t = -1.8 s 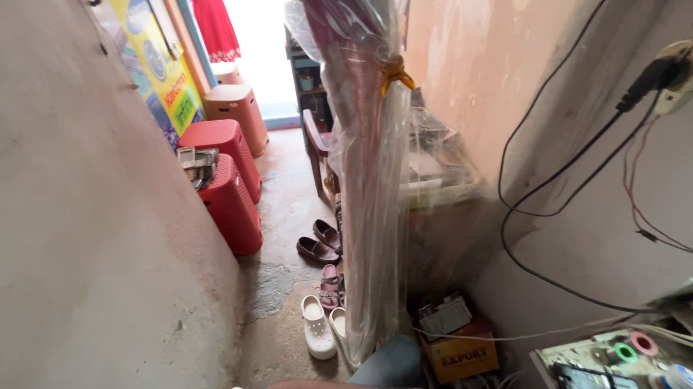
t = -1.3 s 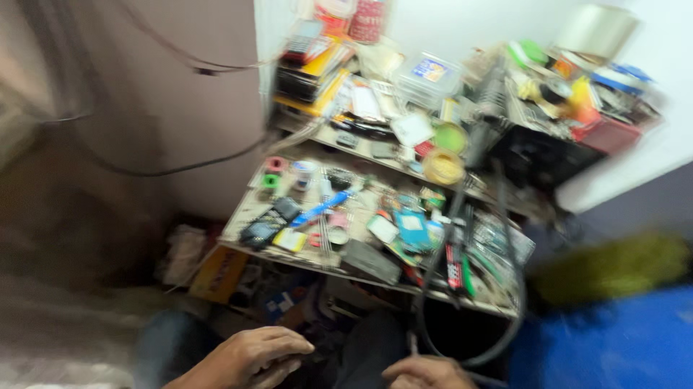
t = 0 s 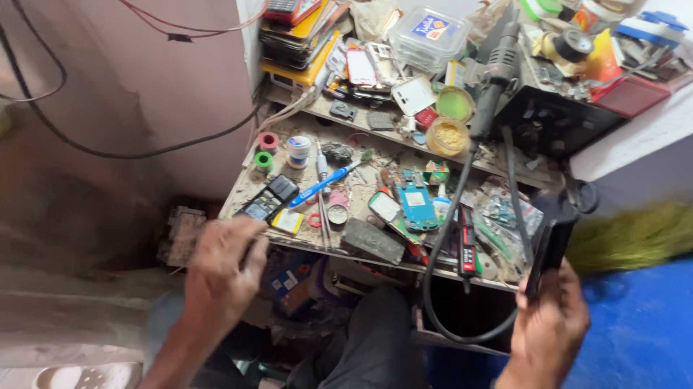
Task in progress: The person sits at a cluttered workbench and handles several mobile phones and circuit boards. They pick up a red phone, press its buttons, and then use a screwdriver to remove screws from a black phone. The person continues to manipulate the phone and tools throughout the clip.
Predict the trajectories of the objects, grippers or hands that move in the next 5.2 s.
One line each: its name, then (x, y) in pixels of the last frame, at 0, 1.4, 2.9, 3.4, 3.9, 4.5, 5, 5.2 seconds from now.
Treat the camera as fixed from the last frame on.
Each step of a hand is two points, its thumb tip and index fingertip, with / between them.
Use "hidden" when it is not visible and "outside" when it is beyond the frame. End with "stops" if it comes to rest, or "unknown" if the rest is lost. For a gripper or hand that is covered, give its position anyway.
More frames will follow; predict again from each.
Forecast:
black keypad phone: (266, 201) (292, 316) (292, 316) (308, 319) (306, 317) (293, 317) (275, 334) (278, 322)
black phone back cover: (548, 251) (393, 284) (301, 314) (314, 320) (312, 317) (299, 315) (301, 316) (336, 295)
left hand: (271, 245)/(264, 225) (274, 337)/(280, 300) (285, 333)/(292, 293) (324, 370)/(299, 314) (315, 368)/(292, 333) (284, 327)/(281, 298) (276, 312)/(290, 294) (295, 320)/(277, 285)
right hand: (544, 274)/(544, 261) (408, 288)/(397, 271) (301, 347)/(307, 301) (333, 323)/(315, 289) (334, 314)/(308, 292) (299, 340)/(306, 300) (299, 336)/(313, 297) (335, 308)/(341, 278)

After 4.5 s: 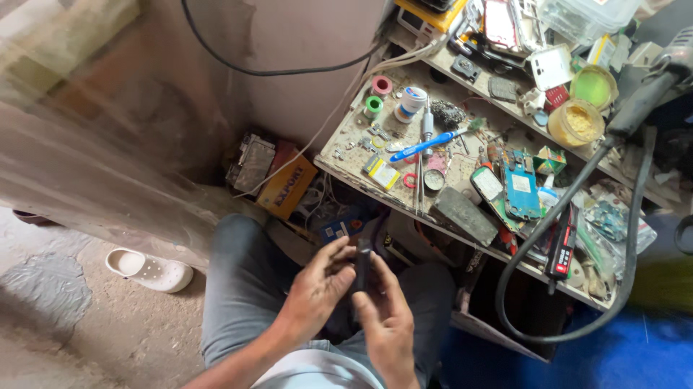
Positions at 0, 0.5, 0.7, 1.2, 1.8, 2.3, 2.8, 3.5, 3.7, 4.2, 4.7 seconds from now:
black keypad phone: (362, 270) (337, 280) (343, 270) (342, 270) (315, 282) (309, 268) (312, 260) (317, 256) (316, 257) (323, 265) (315, 263)
black phone back cover: (366, 270) (369, 272) (408, 263) (409, 269) (449, 246) (572, 216) (579, 243) (575, 233) (576, 237) (586, 232) (586, 232)
left hand: (352, 277)/(350, 248) (342, 260)/(354, 246) (358, 274)/(346, 235) (353, 269)/(351, 237) (325, 257)/(342, 243) (321, 248)/(339, 236) (323, 237)/(340, 230) (331, 233)/(346, 223) (331, 232)/(346, 222) (335, 245)/(348, 234) (329, 246)/(344, 234)
right hand: (361, 294)/(373, 258) (363, 290)/(385, 257) (405, 276)/(415, 248) (413, 277)/(415, 252) (473, 248)/(466, 222) (601, 222)/(599, 208) (602, 250)/(604, 245) (587, 236)/(600, 240) (593, 238)/(606, 242) (463, 168)/(467, 161) (429, 144)/(448, 129)

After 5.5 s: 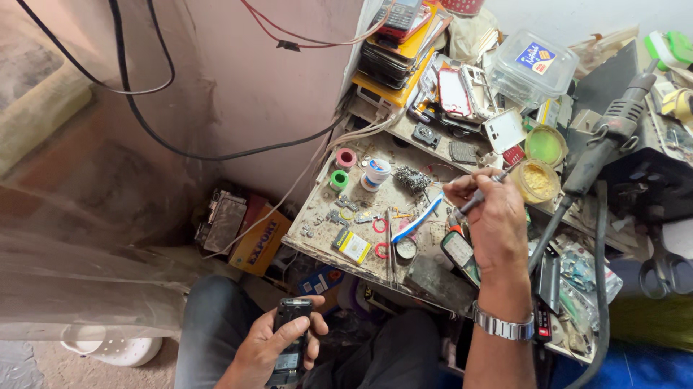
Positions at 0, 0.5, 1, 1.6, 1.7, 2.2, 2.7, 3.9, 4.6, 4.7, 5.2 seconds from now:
small grey screwdriver: (478, 197) (424, 230) (422, 263) (390, 266) (388, 261) (397, 256) (369, 257) (443, 180) (418, 189) (422, 187) (373, 237)
metal tweezers: (390, 247) (390, 247) (390, 247) (368, 251) (367, 247) (384, 240) (379, 237) (397, 265) stops
yellow and white phone battery: (352, 245) (352, 245) (352, 245) (352, 245) (352, 245) (352, 245) (349, 249) (370, 246) stops
right hand: (484, 174)/(475, 174) (410, 235)/(417, 223) (408, 267)/(424, 250) (381, 266)/(393, 253) (378, 262)/(391, 255) (388, 256)/(404, 253) (355, 262)/(363, 240) (430, 184)/(433, 177) (420, 193)/(420, 183) (419, 189)/(422, 181) (360, 238)/(363, 227)

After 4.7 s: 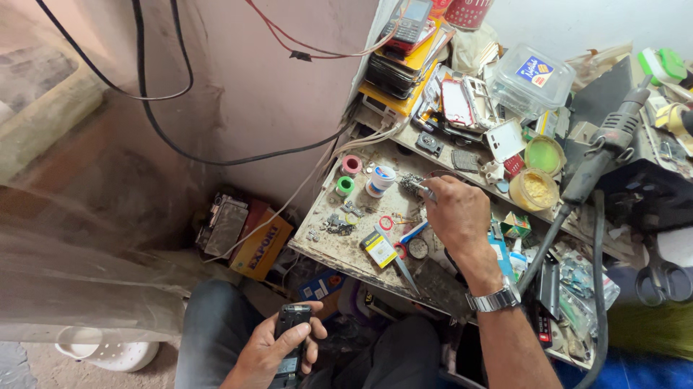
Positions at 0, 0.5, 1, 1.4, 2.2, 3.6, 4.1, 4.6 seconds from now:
black keypad phone: (290, 345) (290, 342) (288, 345) (289, 345) (289, 346) (307, 364) (307, 369) (303, 376)
small grey screwdriver: (424, 191) (378, 239) (379, 239) (382, 259) (363, 256) (344, 352) (339, 363) (348, 356)
left hand: (303, 328)/(316, 306) (304, 327)/(317, 306) (300, 326)/(314, 308) (302, 327)/(315, 309) (303, 325)/(315, 308) (321, 363)/(328, 316) (318, 368)/(327, 319) (317, 361)/(328, 326)
right hand: (422, 193)/(425, 185) (365, 240)/(368, 229) (366, 243)/(362, 232) (370, 258)/(368, 244) (351, 254)/(352, 246) (317, 345)/(320, 340) (318, 355)/(320, 346) (338, 366)/(343, 333)

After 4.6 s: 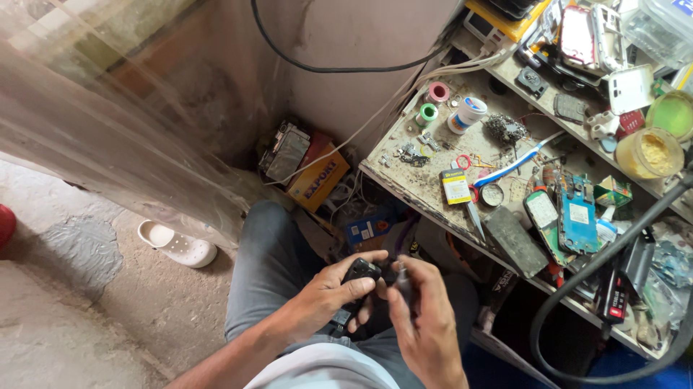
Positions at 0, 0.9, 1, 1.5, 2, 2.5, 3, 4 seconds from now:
black keypad phone: (353, 292) (356, 284) (356, 282) (351, 281) (351, 284) (354, 278) (357, 271) (361, 267)
small grey screwdriver: (402, 283) (389, 291) (391, 294) (388, 293) (387, 295) (387, 288) stops
left hand: (370, 281)/(383, 256) (370, 282)/(377, 249) (369, 282)/(374, 246) (362, 281)/(371, 245) (362, 283)/(370, 248) (364, 277)/(370, 242) (367, 272)/(376, 238) (369, 273)/(380, 238)
right hand: (390, 291)/(402, 261) (380, 292)/(388, 274) (379, 294)/(386, 276) (373, 294)/(389, 281) (372, 297)/(386, 283) (375, 290)/(388, 278) (380, 284)/(390, 272) (381, 289)/(386, 278)

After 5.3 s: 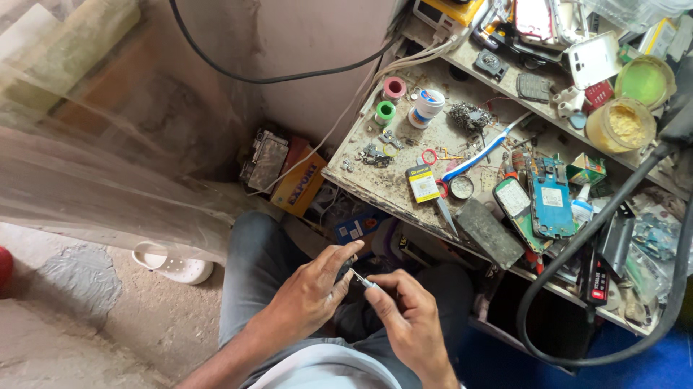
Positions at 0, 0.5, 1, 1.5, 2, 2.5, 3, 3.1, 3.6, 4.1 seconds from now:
black keypad phone: (343, 273) (341, 273) (343, 271) (328, 268) (327, 269) (325, 265) (325, 266) (325, 267) (321, 268) (319, 267)
small grey screwdriver: (371, 286) (374, 288) (373, 285) (455, 263) (485, 133) (491, 109) (494, 114) (492, 116) (499, 117) (479, 125)
left hand: (353, 280)/(360, 241) (351, 280)/(358, 240) (353, 279)/(356, 237) (346, 272)/(349, 236) (344, 276)/(346, 242) (342, 272)/(343, 240) (341, 271)/(345, 239) (341, 271)/(344, 239) (339, 272)/(341, 238) (335, 273)/(337, 240)
right hand: (370, 293)/(368, 284) (369, 292)/(369, 280) (370, 290)/(370, 285) (461, 249)/(446, 238) (468, 127)/(471, 132) (470, 101)/(473, 104) (484, 126)/(489, 103) (481, 124)/(487, 106) (483, 116)/(490, 107) (465, 120)/(466, 113)

